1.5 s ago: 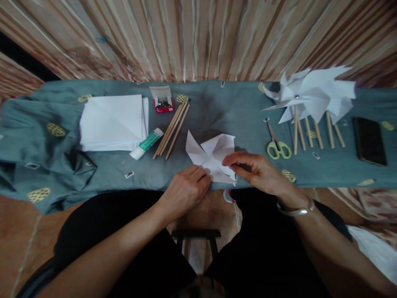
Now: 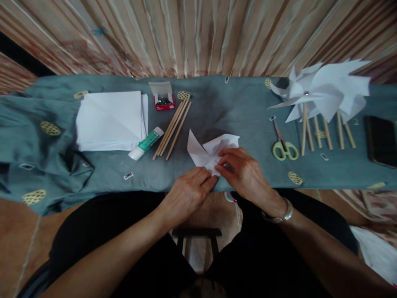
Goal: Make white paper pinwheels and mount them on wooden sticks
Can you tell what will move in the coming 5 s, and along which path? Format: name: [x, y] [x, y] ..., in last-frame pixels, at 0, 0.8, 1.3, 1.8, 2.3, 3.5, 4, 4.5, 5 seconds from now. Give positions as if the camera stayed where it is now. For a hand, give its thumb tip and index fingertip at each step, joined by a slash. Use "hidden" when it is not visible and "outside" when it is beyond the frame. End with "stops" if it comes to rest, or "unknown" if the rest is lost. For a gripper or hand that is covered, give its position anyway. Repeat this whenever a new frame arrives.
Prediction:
left hand: [211, 185]/[218, 181] [212, 185]/[217, 181] [213, 186]/[217, 182] [214, 185]/[214, 184] [214, 185]/[214, 184] [189, 165]/[196, 161] [214, 184]/[217, 177] [201, 177]/[201, 176] [213, 177]/[213, 173]
right hand: [218, 165]/[218, 169] [220, 166]/[214, 167] [219, 170]/[209, 166] [215, 171]/[207, 166] [225, 164]/[212, 159] [238, 153]/[234, 140] [235, 157]/[232, 143] [236, 160]/[232, 145] [234, 163]/[229, 147]

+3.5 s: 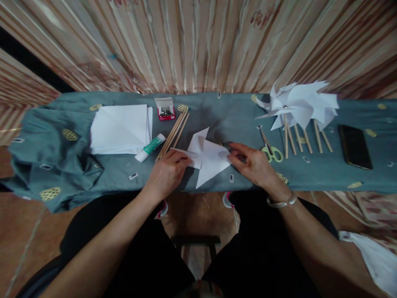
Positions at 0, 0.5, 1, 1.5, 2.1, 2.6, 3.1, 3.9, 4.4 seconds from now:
left hand: [187, 165]/[193, 163] [209, 183]/[212, 177] [198, 176]/[198, 176] [208, 177]/[209, 174] [206, 178]/[205, 179] [205, 181]/[204, 180] [205, 181]/[208, 176] stops
right hand: [230, 156]/[226, 145] [227, 159]/[225, 148] [228, 162]/[224, 149] [227, 165]/[222, 151] [225, 173]/[217, 170] [215, 167]/[212, 168] [214, 165]/[211, 170] [213, 166]/[208, 167] [213, 168]/[206, 167]

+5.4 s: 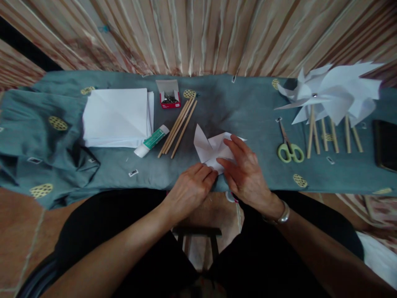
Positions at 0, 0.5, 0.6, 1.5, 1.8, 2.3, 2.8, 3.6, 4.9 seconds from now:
left hand: [213, 180]/[217, 176] [214, 180]/[215, 177] [214, 180]/[215, 177] [214, 179]/[215, 177] [214, 179]/[215, 176] [214, 179]/[217, 175] [215, 178]/[219, 167] [220, 180]/[218, 176] [215, 172]/[216, 171]
right hand: [228, 168]/[211, 161] [228, 167]/[211, 160] [227, 167]/[210, 159] [223, 166]/[206, 156] [223, 166]/[206, 154] [240, 163]/[224, 151] [233, 160]/[230, 144] [243, 163]/[231, 152] [225, 170]/[216, 167]

